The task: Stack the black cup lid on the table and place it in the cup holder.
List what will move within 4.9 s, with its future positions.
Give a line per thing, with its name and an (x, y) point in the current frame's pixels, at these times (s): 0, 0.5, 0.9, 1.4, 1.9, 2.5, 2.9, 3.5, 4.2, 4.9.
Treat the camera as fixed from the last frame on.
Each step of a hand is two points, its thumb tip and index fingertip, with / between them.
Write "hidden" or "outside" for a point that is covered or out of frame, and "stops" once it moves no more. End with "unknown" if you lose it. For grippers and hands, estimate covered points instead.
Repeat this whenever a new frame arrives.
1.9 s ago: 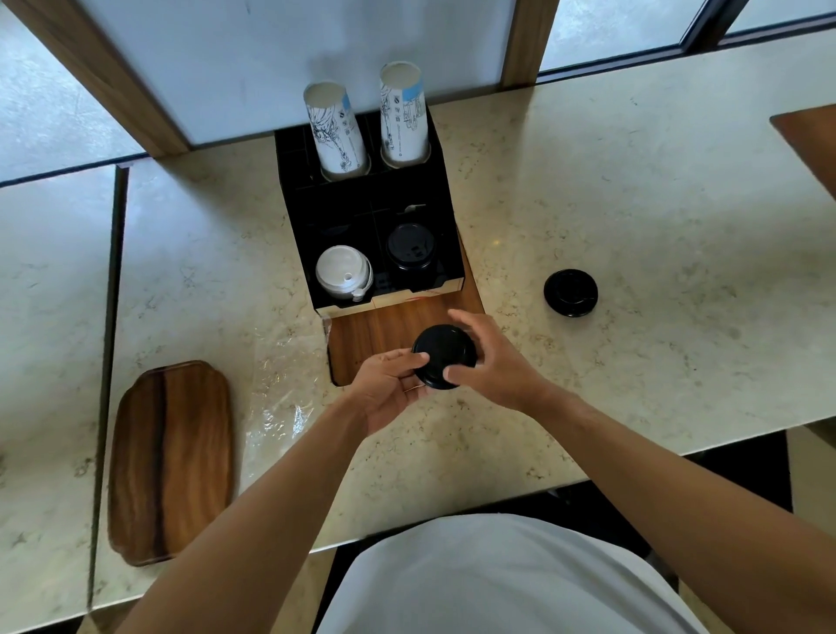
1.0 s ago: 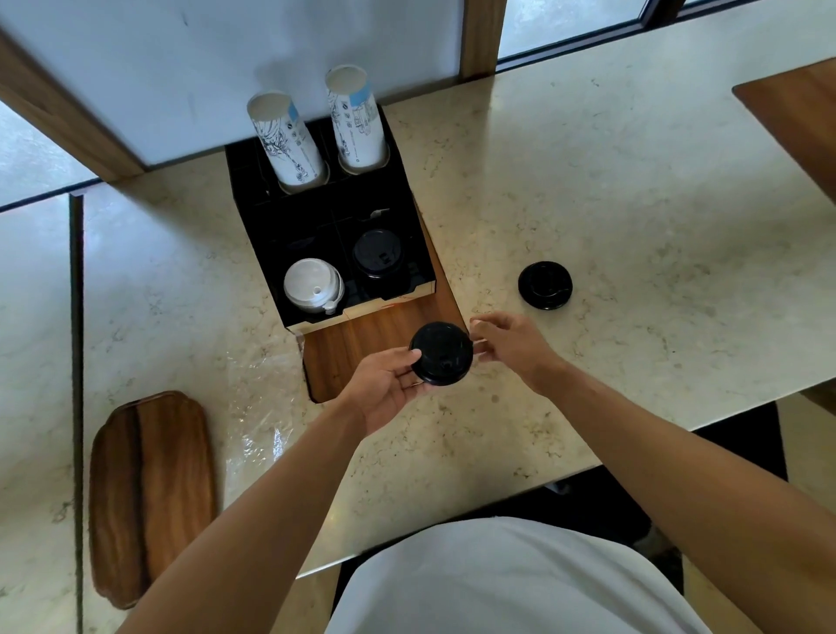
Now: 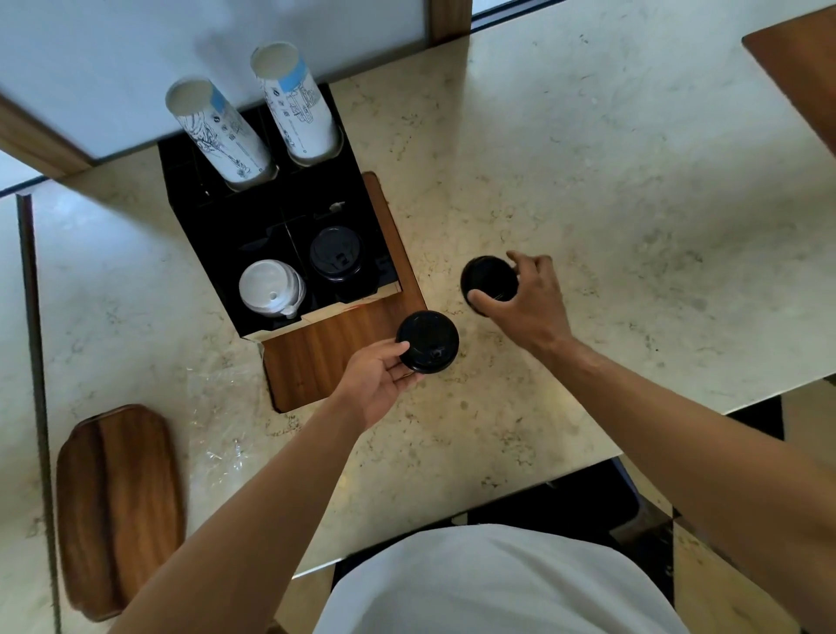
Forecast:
black cup lid: (427, 341) (394, 355) (369, 375) (355, 377) (352, 376) (340, 353) (340, 293) (328, 248) hidden hidden
black cup lid: (489, 284) (400, 350) (364, 371) (349, 376) (347, 375) (334, 348) (335, 286) (323, 240) stops
left hand: (407, 350)/(414, 343) (376, 365)/(393, 352) (340, 370)/(364, 366) (330, 381)/(343, 375) (326, 381)/(337, 373) (313, 361)/(311, 360) (312, 302)/(306, 295) (305, 257)/(307, 258) (306, 262)/(316, 266) (295, 265)/(297, 269)
right hand: (468, 297)/(505, 259) (377, 362)/(416, 321) (339, 381)/(381, 331) (368, 349)/(373, 336) (368, 353)/(368, 339) (360, 335)/(352, 322) (363, 277)/(372, 262) (351, 239)/(355, 221) (362, 253)/(356, 228) (360, 267)/(360, 231)

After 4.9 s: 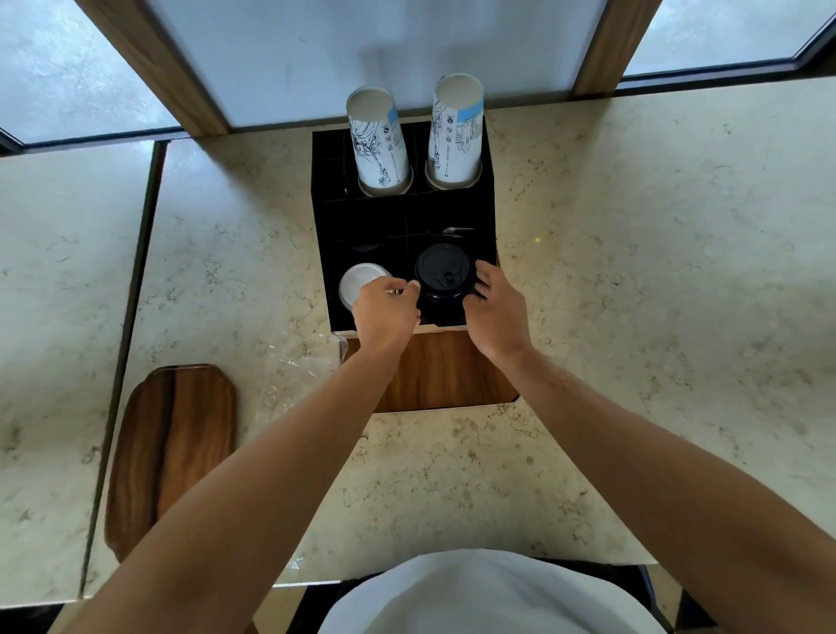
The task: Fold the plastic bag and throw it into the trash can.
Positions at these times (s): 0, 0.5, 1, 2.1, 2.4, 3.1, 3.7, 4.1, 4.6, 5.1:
clear plastic bag: (294, 376) (294, 376) (294, 376) (354, 407) (388, 395) (429, 396) (432, 385) (435, 384) (422, 376) (427, 387)
left hand: (409, 279)/(407, 283) (322, 347)/(325, 347) (241, 442)/(239, 427) (273, 447)/(272, 441) (309, 446)/(311, 438) (380, 443)/(381, 433) (381, 437)/(391, 428) (377, 450)/(398, 431) (413, 460)/(404, 413) (404, 430)/(408, 423)
right hand: (470, 298)/(478, 263) (404, 358)/(399, 341) (327, 429)/(333, 429) (330, 436)/(332, 428) (388, 429)/(386, 430) (461, 432)/(457, 438) (478, 432)/(461, 416) (482, 445)/(459, 428) (458, 441)/(455, 438) (453, 447)/(438, 425)

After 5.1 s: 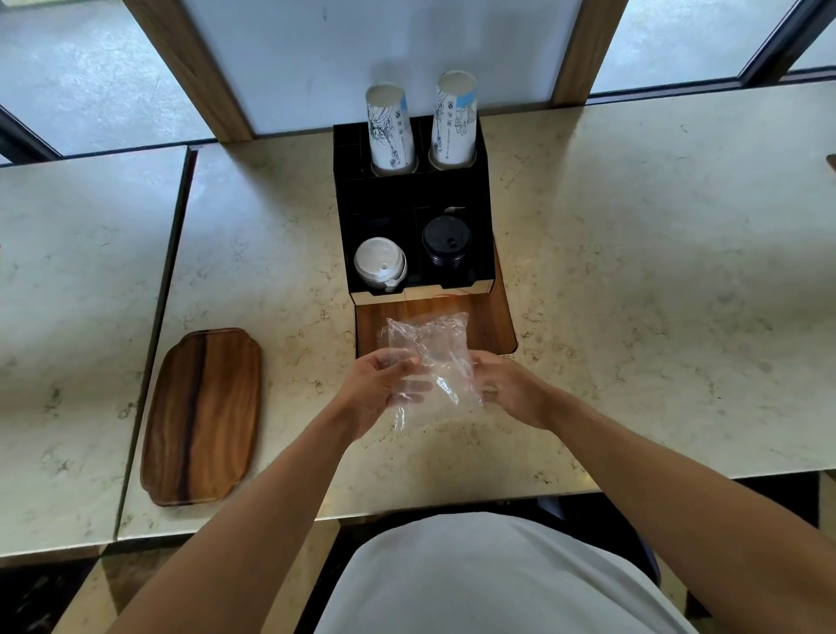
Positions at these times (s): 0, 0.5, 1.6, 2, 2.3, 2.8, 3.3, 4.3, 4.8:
clear plastic bag: (431, 367) (446, 383) (435, 371) (435, 365) (432, 361) (435, 354) (444, 389) (440, 404) (438, 383)
left hand: (418, 363)/(420, 363) (424, 343)/(437, 356) (416, 367)/(415, 370) (416, 372)/(416, 374) (410, 370)/(410, 368) (404, 374)/(418, 349) (410, 354)/(420, 387) (430, 398)/(432, 385) (427, 382)/(427, 382)
right hand: (462, 372)/(447, 363) (445, 350)/(449, 364) (446, 366)/(449, 368) (449, 359)/(459, 370) (459, 367)/(455, 375) (463, 356)/(447, 347) (461, 358)/(448, 376) (459, 390)/(454, 366) (450, 375)/(467, 340)

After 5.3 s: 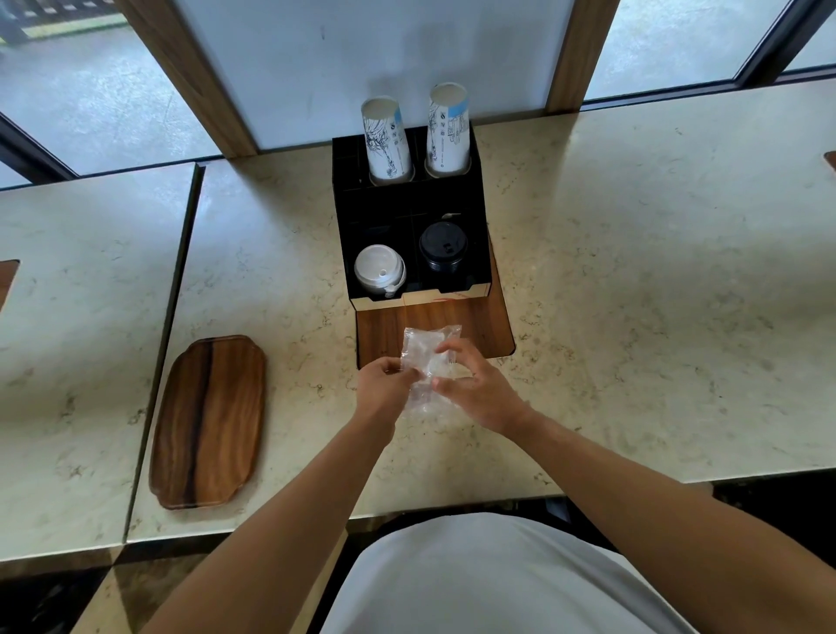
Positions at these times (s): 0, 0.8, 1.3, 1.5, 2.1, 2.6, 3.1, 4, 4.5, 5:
clear plastic bag: (428, 367) (439, 368) (438, 366) (439, 366) (437, 365) (435, 385) (435, 383) (410, 369) (426, 380) (489, 412)
left hand: (417, 373)/(416, 370) (433, 384)/(428, 355) (428, 388)/(425, 353) (427, 382)/(423, 355) (416, 369)/(417, 360) (420, 378)/(421, 373) (419, 379)/(417, 378) (406, 375)/(404, 372) (404, 381)/(410, 383) (467, 409)/(469, 414)
right hand: (429, 380)/(434, 353) (441, 384)/(436, 345) (441, 386)/(437, 343) (450, 381)/(442, 341) (451, 379)/(444, 350) (458, 378)/(450, 378) (451, 369)/(446, 365) (421, 376)/(422, 372) (439, 388)/(440, 385) (499, 422)/(499, 416)

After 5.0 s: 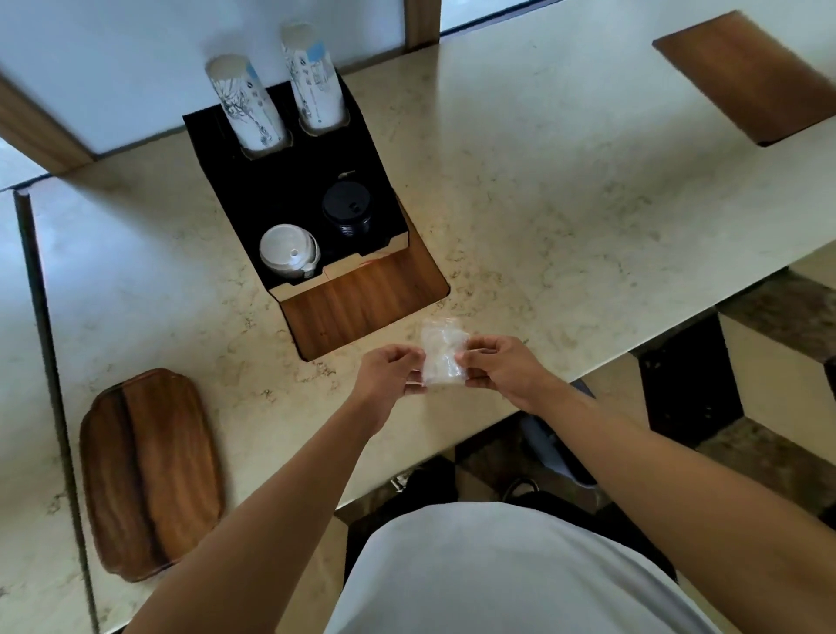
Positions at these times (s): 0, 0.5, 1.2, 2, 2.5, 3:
clear plastic bag: (443, 353) (573, 376) (733, 454) (615, 442) (565, 423) (556, 416)
left hand: (422, 358)/(425, 362) (556, 374)/(556, 379) (715, 440)/(715, 441) (603, 433)/(606, 431) (559, 415)/(559, 416) (552, 416)/(548, 406)
right hand: (455, 358)/(453, 353) (590, 387)/(589, 379) (740, 469)/(749, 469) (617, 455)/(622, 454) (565, 431)/(571, 430) (559, 422)/(555, 423)

